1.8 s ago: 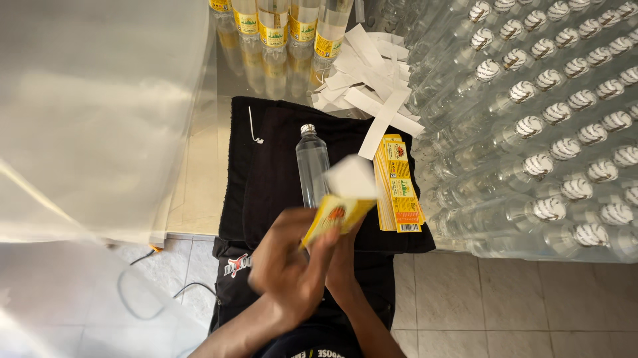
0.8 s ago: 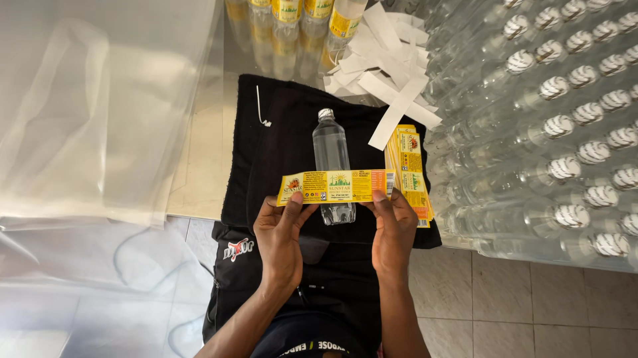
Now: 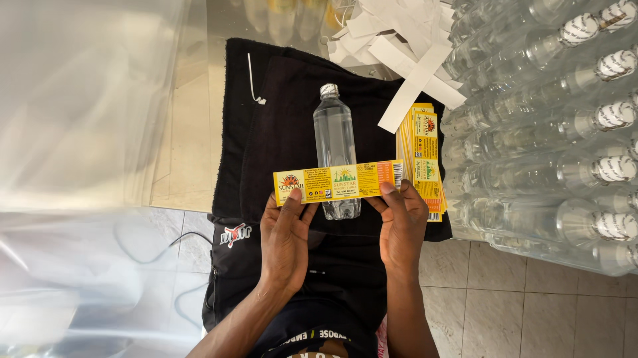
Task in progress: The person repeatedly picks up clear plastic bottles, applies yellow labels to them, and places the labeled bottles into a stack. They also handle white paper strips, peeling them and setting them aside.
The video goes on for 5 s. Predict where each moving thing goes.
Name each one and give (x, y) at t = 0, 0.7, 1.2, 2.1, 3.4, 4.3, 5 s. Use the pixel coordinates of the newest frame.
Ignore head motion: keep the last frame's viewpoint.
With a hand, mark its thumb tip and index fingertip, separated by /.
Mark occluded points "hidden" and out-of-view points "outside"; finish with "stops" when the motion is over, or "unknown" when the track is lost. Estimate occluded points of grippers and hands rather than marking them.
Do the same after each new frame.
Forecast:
clear plastic bottle: (336, 151) (336, 151) (336, 151) (336, 156) (325, 248) (418, 263) (415, 329)
yellow bottle label: (339, 182) (339, 181) (338, 183) (339, 182) (366, 265) (322, 240) (386, 260)
left hand: (296, 189)/(289, 196) (297, 192)/(289, 199) (299, 190)/(289, 200) (309, 194)/(298, 202) (355, 253)/(308, 189) (423, 282)/(442, 212) (389, 264)/(381, 233)
right hand: (385, 183)/(385, 192) (389, 182)/(385, 189) (386, 183)/(382, 191) (362, 202)/(394, 176) (332, 269)/(384, 197) (372, 263)/(437, 208) (370, 312)/(420, 268)

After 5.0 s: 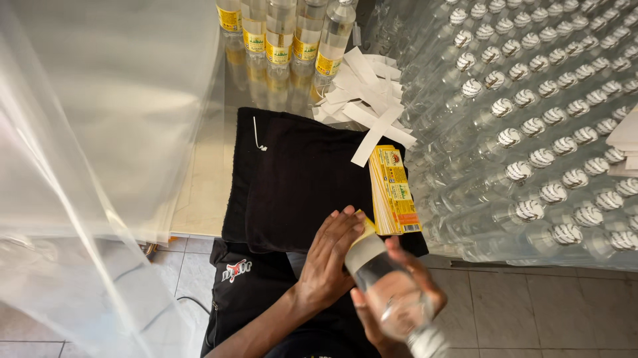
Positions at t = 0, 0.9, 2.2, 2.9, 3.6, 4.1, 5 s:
clear plastic bottle: (389, 283) (286, 101) (302, 45) stops
yellow bottle label: (365, 242) hidden (295, 70) stops
clear plastic bottle: hidden hidden (453, 114) (324, 202) (327, 192) stops
yellow bottle label: hidden hidden (419, 203) (393, 203) (374, 211) (366, 245) (357, 243)
left hand: (370, 255)/(360, 226) (314, 129)/(285, 104) (448, 133)/(444, 95) (338, 176)/(316, 158) (363, 205)/(363, 196) (362, 224)/(369, 220) (350, 217)/(343, 195)
right hand: (358, 293)/(394, 253) (373, 248)/(407, 216) (435, 244)/(436, 234) (424, 237)/(427, 228) (382, 227)/(392, 212) (371, 228)/(370, 221) (387, 232)/(387, 227)

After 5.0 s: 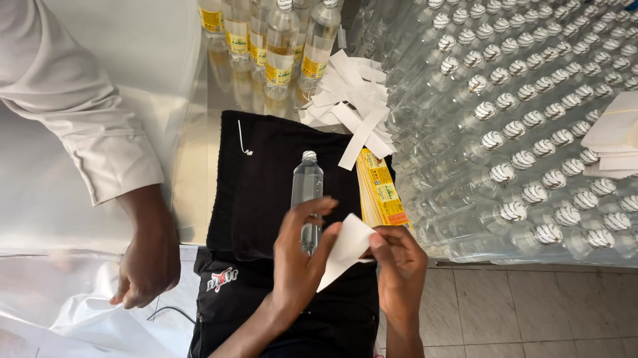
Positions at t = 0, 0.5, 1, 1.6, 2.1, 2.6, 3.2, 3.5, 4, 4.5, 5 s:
clear plastic bottle: (307, 199) (307, 199) (307, 199) (307, 199) (307, 199) (307, 199) (353, 201) (317, 200) (310, 200) stops
yellow bottle label: (345, 250) (389, 263) (393, 222) (448, 244) (388, 227) (306, 200) (304, 203) (300, 204) (317, 221) (311, 228) (312, 229)
white backing paper strip: hidden hidden (346, 193) (366, 74) (368, 85) hidden hidden hidden hidden hidden hidden
left hand: (338, 224)/(330, 203) (388, 272)/(397, 256) (324, 171)/(343, 171) (390, 109)/(399, 93) (383, 267)/(378, 229) (276, 221)/(271, 207) (273, 216)/(270, 211) (272, 220)/(268, 212) (291, 226)/(292, 225) (287, 232)/(285, 227) (288, 233)/(285, 228)
right hand: (375, 238)/(374, 233) (392, 273)/(387, 270) (425, 247)/(427, 235) (481, 270)/(481, 263) (397, 247)/(398, 235) (326, 247)/(329, 234) (349, 245)/(379, 220) (306, 254)/(341, 221) (347, 228)/(350, 217) (343, 231)/(341, 226) (342, 232)/(341, 226)

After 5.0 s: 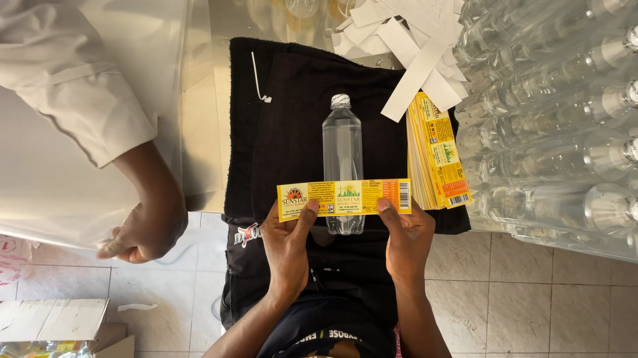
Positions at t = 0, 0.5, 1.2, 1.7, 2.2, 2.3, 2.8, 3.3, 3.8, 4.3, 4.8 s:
clear plastic bottle: (343, 164) (343, 164) (343, 164) (353, 184) (302, 232) (313, 239) (426, 258) (401, 305) (279, 68) outside outside
yellow bottle label: (344, 198) (343, 198) (350, 198) (344, 218) (353, 239) (356, 263) (345, 231) (376, 247) (306, 79) outside outside
left hand: (315, 204)/(312, 195) (314, 204)/(311, 196) (329, 201)/(324, 203) (330, 222)/(329, 194) (327, 241)/(293, 190) (349, 259)/(317, 199) (442, 326)/(400, 232) (390, 252)/(385, 228) (327, 97)/(294, 73) outside (459, 336)/(467, 229)
right hand: (380, 202)/(379, 193) (379, 203)/(382, 193) (372, 199)/(371, 199) (357, 247)/(405, 196) (343, 269)/(374, 227) (327, 267)/(368, 214) (379, 270)/(441, 220) (361, 313)/(429, 292) (373, 250)/(405, 221) (380, 240)/(400, 211) (476, 276)/(446, 200)

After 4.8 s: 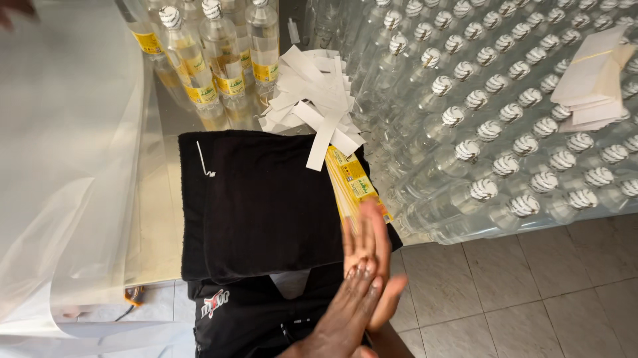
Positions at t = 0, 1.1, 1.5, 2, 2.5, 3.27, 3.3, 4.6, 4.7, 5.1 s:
clear plastic bottle: hidden (440, 236) (259, 223) (270, 217) stops
yellow bottle label: hidden hidden (351, 189) (367, 188) (321, 212) (338, 261) (338, 262) (309, 249) (317, 241) (338, 261)
left hand: (380, 323)/(377, 237) (462, 262)/(447, 224) (262, 171)/(227, 145) (285, 167)/(254, 160) (296, 201)/(296, 194) (328, 242)/(338, 231) (328, 243)/(338, 232) (351, 309)/(339, 260) (358, 304)/(343, 257) (323, 252)/(337, 252)
right hand: (387, 271)/(355, 219) (379, 242)/(384, 236) (360, 229)/(372, 221) (391, 221)/(401, 214) (359, 238)/(375, 219) (343, 241)/(344, 234) (343, 241)/(344, 234) (356, 264)/(360, 261) (354, 276)/(357, 275) (344, 271)/(345, 260)

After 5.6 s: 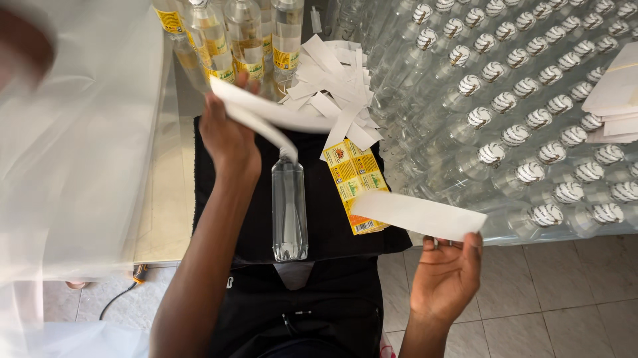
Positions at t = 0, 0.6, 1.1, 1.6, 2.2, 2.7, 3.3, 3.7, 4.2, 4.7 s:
clear plastic bottle: (289, 206) (289, 206) (289, 206) (289, 206) (289, 206) (289, 206) (289, 206) (289, 206) (298, 220) (265, 227)
yellow bottle label: (419, 215) (392, 218) (306, 249) (280, 227) (287, 229) (290, 230) (290, 231) (290, 233) (301, 247) (305, 253)
white backing paper strip: (261, 108) (337, 175) stops
left hand: (215, 100)/(227, 85) (354, 222)/(354, 210) (316, 265)/(309, 241) (282, 252)/(282, 237) (259, 231)/(263, 236) (266, 229)/(270, 226) (265, 230)/(269, 228) (270, 234)/(270, 221) (280, 254)/(288, 247) (281, 240)/(240, 199)
right hand: (467, 241)/(466, 233) (433, 237)/(427, 230) (307, 318)/(312, 236) (330, 312)/(307, 269) (321, 235)/(322, 226) (322, 234)/(321, 225) (320, 234)/(319, 229) (313, 234)/(311, 238) (312, 270)/(326, 232) (312, 279)/(353, 223)

